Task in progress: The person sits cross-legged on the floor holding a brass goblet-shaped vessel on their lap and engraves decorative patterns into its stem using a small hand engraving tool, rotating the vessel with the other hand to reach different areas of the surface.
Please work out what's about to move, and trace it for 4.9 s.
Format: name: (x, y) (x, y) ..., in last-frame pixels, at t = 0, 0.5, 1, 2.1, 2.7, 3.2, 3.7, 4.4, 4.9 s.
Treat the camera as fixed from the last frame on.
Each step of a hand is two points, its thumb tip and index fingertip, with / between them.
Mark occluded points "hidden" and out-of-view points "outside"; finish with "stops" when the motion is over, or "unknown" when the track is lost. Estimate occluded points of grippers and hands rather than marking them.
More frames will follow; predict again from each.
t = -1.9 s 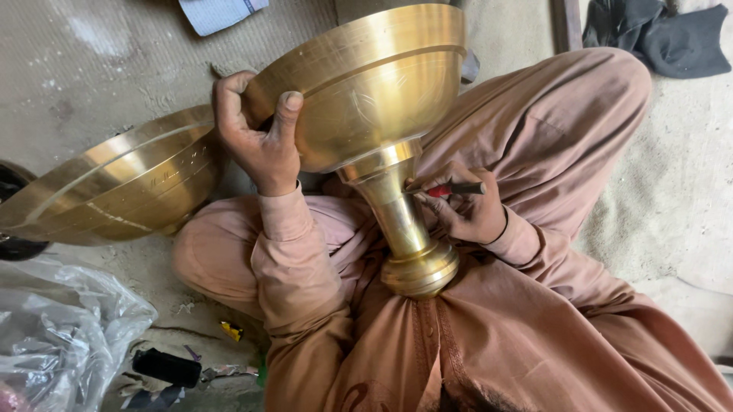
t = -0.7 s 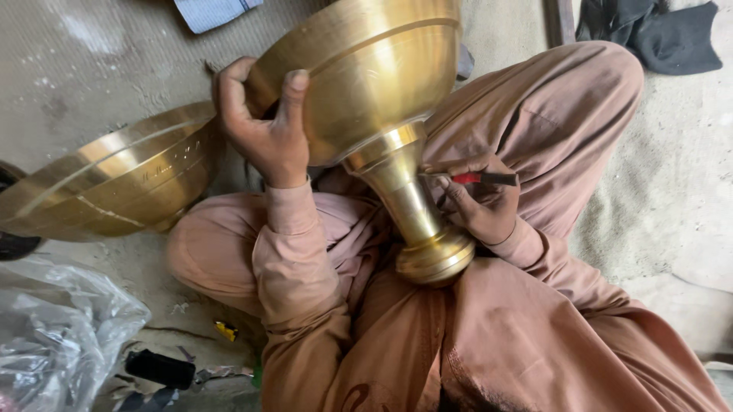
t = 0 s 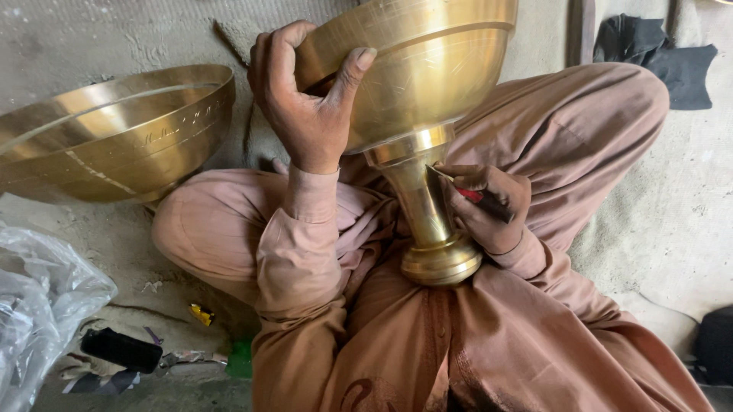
brass goblet-shaped vessel: (403, 105) (403, 107) (402, 109) (388, 139) (396, 102) (392, 108) (392, 112) stops
red-banded engraving tool: (470, 195) (468, 198) (465, 217) (415, 191) (477, 189) (455, 196) (457, 201) (445, 237) (456, 213)
left hand: (375, 54)/(318, 32) (377, 56)/(321, 34) (379, 56)/(321, 35) (450, 6)/outside (335, 43)/(310, 23) (351, 39)/(327, 14) (357, 43)/(327, 25) (360, 47)/(333, 10) (345, 44)/(322, 16)
right hand: (448, 183)/(450, 174) (446, 187)/(447, 181) (446, 210)/(449, 211) (396, 199)/(387, 201) (459, 180)/(465, 172) (430, 179)/(443, 181) (431, 189)/(446, 192) (422, 217)/(416, 214) (431, 206)/(433, 198)

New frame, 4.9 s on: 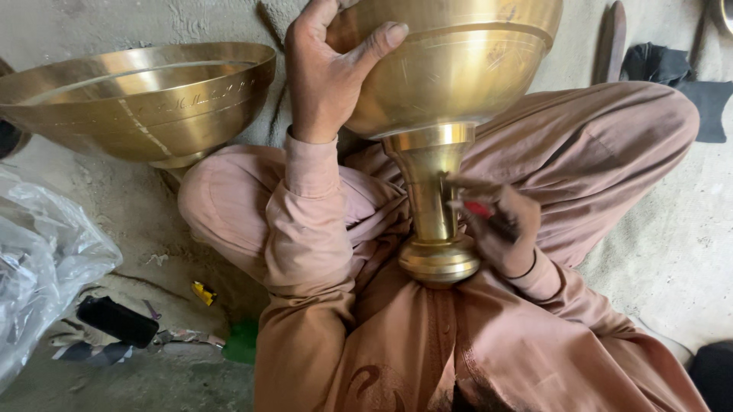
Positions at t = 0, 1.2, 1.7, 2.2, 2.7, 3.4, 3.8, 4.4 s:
red-banded engraving tool: (480, 212) (478, 189) (487, 187) (490, 188) (491, 194) (481, 193) (482, 187) (489, 188)
left hand: (402, 30)/(380, 2) (383, 38)/(362, 15) (377, 41)/(353, 22) (367, 44)/(339, 17) (364, 45)/(338, 21) (383, 38)/(355, 25) (393, 37)/(361, 22) (383, 41)/(356, 23)
right hand: (455, 203)/(459, 195) (465, 180)/(468, 172) (466, 185)/(469, 178) (467, 191)/(473, 192) (470, 200)/(472, 194) (464, 176)/(464, 166) (464, 179)/(469, 173) (462, 189)/(471, 184)

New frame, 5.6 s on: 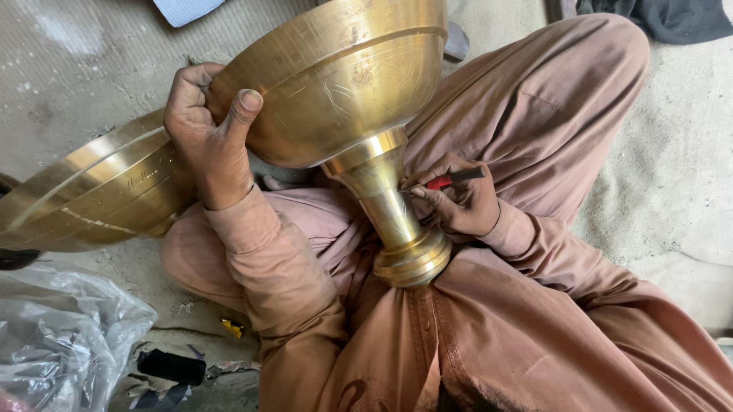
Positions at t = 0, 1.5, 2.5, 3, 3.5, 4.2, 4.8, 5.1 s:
brass goblet-shaped vessel: (347, 112) (344, 119) (343, 122) (335, 120) (351, 129) (375, 99) (363, 111) (362, 113)
red-banded engraving tool: (443, 181) (441, 190) (430, 227) (461, 170) (399, 190) (454, 180) (451, 183) (453, 187)
left hand: (254, 92)/(229, 74) (295, 66)/(265, 51) (296, 71)/(266, 65) (259, 83)/(234, 69) (385, 16)/outside (305, 45)/(280, 35) (324, 56)/(293, 39) (328, 59)/(298, 32)
right hand: (420, 192)/(423, 186) (417, 180)/(426, 182) (414, 222)/(408, 216) (439, 164)/(449, 167) (382, 203)/(371, 192) (436, 175)/(442, 169) (423, 166)/(440, 171) (425, 172)/(437, 175)

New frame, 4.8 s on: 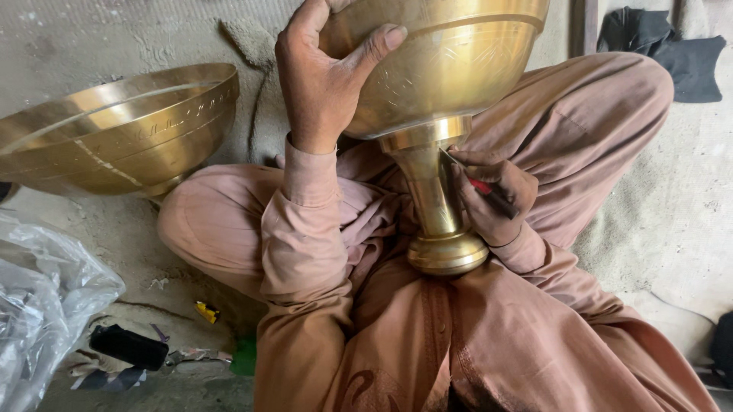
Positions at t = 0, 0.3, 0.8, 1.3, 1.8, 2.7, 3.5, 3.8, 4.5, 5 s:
brass goblet-shaped vessel: (421, 97) (421, 99) (426, 101) (424, 104) (410, 98) (409, 101) (416, 101) (413, 98) (394, 98) (398, 100)
red-banded engraving tool: (481, 187) (482, 192) (468, 216) (462, 234) (480, 186) (461, 187) (473, 182) (475, 183) (492, 168) (467, 188)
left hand: (400, 33)/(367, 13) (405, 36)/(376, 6) (410, 39)/(382, 9) (411, 44)/(384, 5) (362, 31)/(336, 10) (359, 48)/(334, 22) (353, 52)/(324, 29) (346, 54)/(315, 35) (293, 71)/(270, 56) (306, 64)/(282, 52)
right hand: (456, 166)/(472, 173) (456, 173)/(468, 177) (449, 204)/(452, 197) (445, 223)/(446, 218) (468, 182)/(462, 169) (446, 167)/(446, 165) (454, 183)/(461, 178) (459, 186)/(465, 179) (469, 169)/(474, 163) (451, 186)/(447, 180)

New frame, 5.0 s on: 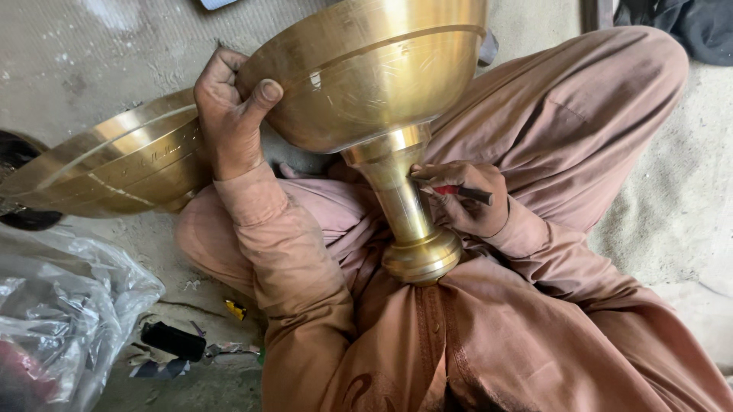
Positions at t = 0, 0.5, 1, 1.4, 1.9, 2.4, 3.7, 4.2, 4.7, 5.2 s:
brass goblet-shaped vessel: (373, 108) (374, 110) (380, 105) (392, 109) (384, 113) (385, 115) (378, 121) (368, 119) stops
red-banded engraving tool: (452, 190) (458, 185) (481, 175) (463, 196) (468, 197) (466, 202) (449, 237) (458, 191) (445, 193) (449, 183)
left hand: (273, 86)/(256, 74) (279, 91)/(264, 79) (293, 63)/(274, 58) (359, 47)/(329, 21) (356, 54)/(329, 33) (359, 58)/(334, 33) (359, 63)/(317, 24) (301, 74)/(286, 40) (302, 81)/(286, 49) (302, 87)/(288, 52)
right hand: (436, 190)/(432, 183) (439, 190)/(447, 183) (455, 175)/(467, 168) (446, 185)/(458, 183) (443, 182)/(458, 185) (441, 193)/(450, 192) (432, 225)/(427, 220) (438, 179)/(436, 178) (427, 174)/(426, 174) (434, 173)/(436, 171)

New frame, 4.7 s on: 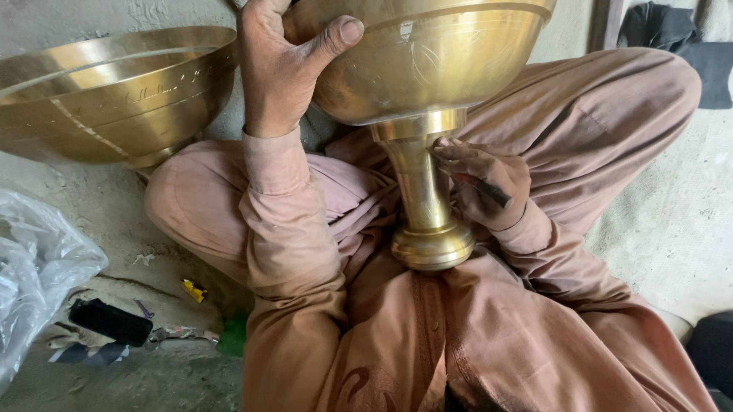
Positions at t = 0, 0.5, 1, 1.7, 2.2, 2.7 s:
red-banded engraving tool: (471, 182) (473, 174) (480, 172) (482, 174) (487, 174) (496, 173)
left hand: (356, 30)/outside (360, 36)/outside (359, 33)/(331, 16) (353, 36)/(317, 32) (351, 36)/(317, 34) (346, 26)/(313, 19)
right hand: (453, 161)/(455, 160) (457, 161)/(462, 159) (459, 172)/(469, 165) (464, 178)/(471, 170) (468, 180)/(472, 176) (471, 178)/(481, 172)

